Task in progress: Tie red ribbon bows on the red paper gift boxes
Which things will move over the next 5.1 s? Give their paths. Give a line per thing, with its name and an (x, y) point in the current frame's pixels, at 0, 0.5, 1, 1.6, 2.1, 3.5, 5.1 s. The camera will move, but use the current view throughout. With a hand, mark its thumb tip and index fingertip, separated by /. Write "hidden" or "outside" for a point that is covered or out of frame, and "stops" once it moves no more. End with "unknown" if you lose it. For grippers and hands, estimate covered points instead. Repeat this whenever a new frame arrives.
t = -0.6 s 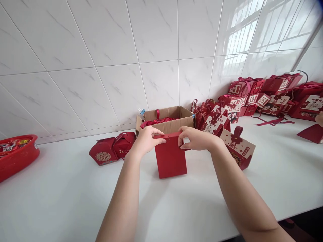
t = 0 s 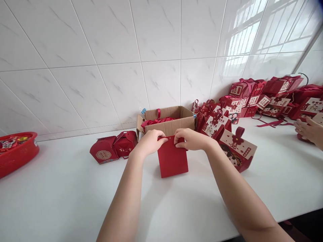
triangular red gift box with strap loop: (173, 157) (172, 157) (171, 157) (171, 160) (172, 160) (171, 157) (192, 189)
left hand: (168, 138)/(165, 144) (167, 136)/(170, 139) (168, 137)/(170, 140) (170, 141)/(170, 144) (175, 149)/(168, 140) (155, 144)/(151, 146) (199, 148)/(206, 144)
right hand: (178, 145)/(177, 147) (174, 139)/(171, 141) (174, 140)/(171, 142) (175, 141)/(173, 142) (174, 143)/(171, 140) (172, 141)/(173, 134) (210, 157)/(219, 139)

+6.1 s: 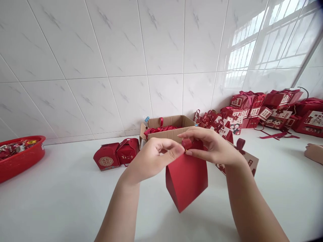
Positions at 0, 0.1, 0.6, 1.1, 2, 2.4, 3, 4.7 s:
triangular red gift box with strap loop: (187, 176) (182, 168) (176, 162) (173, 156) (174, 158) (173, 154) (175, 157) (249, 133)
left hand: (184, 150)/(185, 156) (183, 154)/(182, 146) (174, 141)/(176, 144) (171, 139)/(173, 140) (172, 140)/(176, 138) (172, 138)/(173, 140) (174, 138)/(174, 140) (150, 129)/(143, 113)
right hand: (188, 152)/(180, 140) (184, 149)/(177, 141) (178, 142)/(176, 143) (175, 140)/(178, 142) (174, 142)/(179, 144) (176, 140)/(178, 141) (175, 142)/(177, 143) (263, 125)/(260, 123)

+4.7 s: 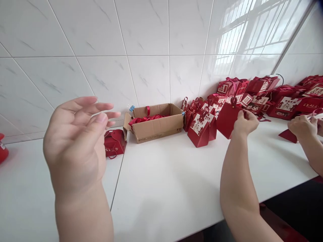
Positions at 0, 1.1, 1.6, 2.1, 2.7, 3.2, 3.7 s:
triangular red gift box with strap loop: (228, 120) (224, 130) stops
red gift box with rounded flaps and cord handles: (115, 143) (115, 143) (112, 146) (143, 159) (153, 159) (150, 157) (150, 157)
left hand: (114, 120)/(102, 101) (112, 131)/(101, 133) (119, 140)/(101, 137) (140, 164)/(142, 137) (149, 165)/(151, 141) (137, 127)/(135, 124) unknown

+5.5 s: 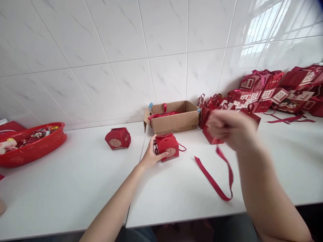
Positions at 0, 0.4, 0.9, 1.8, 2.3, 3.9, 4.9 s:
red gift box with rounded flaps and cord handles: (167, 147) (169, 148) (169, 148) (170, 149) (170, 149) (175, 155) (173, 162)
red satin ribbon: hidden (214, 195) (214, 195) (213, 194) (212, 193) (196, 184) (184, 165)
left hand: (167, 153)/(157, 135) (176, 158)/(159, 140) (174, 158)/(158, 140) (174, 159)/(160, 141) (174, 160)/(159, 141) (178, 166)/(163, 143) (159, 145)/(159, 147)

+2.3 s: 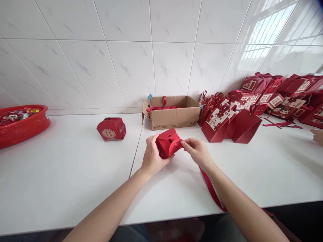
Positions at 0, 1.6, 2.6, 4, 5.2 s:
red gift box with rounded flaps and cord handles: (169, 144) (173, 150) (173, 157) (175, 163) (174, 162)
red satin ribbon: (212, 191) (200, 182) (186, 161) (189, 159) (155, 135)
left hand: (172, 155)/(159, 134) (177, 161)/(163, 137) (160, 139)/(159, 141) (162, 141)/(160, 151) (117, 93)/(121, 103)
right hand: (181, 141)/(182, 146) (192, 133)/(190, 129) (166, 136)/(173, 133) (164, 144)/(168, 141) (199, 158)/(198, 160)

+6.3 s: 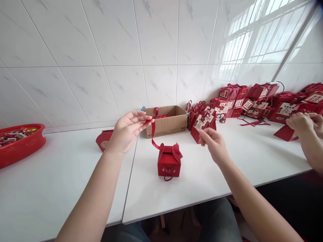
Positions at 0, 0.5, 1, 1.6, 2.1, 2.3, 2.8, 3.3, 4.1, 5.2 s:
red satin ribbon: (156, 145) (160, 136) (156, 140) (155, 138) (154, 132) (158, 125) (163, 122) (163, 140) (164, 138) (163, 125)
left hand: (145, 124)/(145, 115) (161, 119)/(160, 114) (143, 110)/(143, 111) (146, 105)/(143, 101) (153, 104)/(148, 102) (158, 105)/(155, 107) (165, 109)/(164, 112) (158, 105)/(158, 105) (156, 104)/(155, 106) (167, 109)/(164, 111)
right hand: (198, 131)/(200, 140) (183, 152)/(187, 157) (180, 132)/(185, 133) (176, 113)/(176, 115) (160, 120)/(158, 122) (160, 120)/(158, 122) (164, 115)/(164, 117) (176, 107)/(176, 110) (174, 105)/(174, 110) (165, 116)/(161, 121)

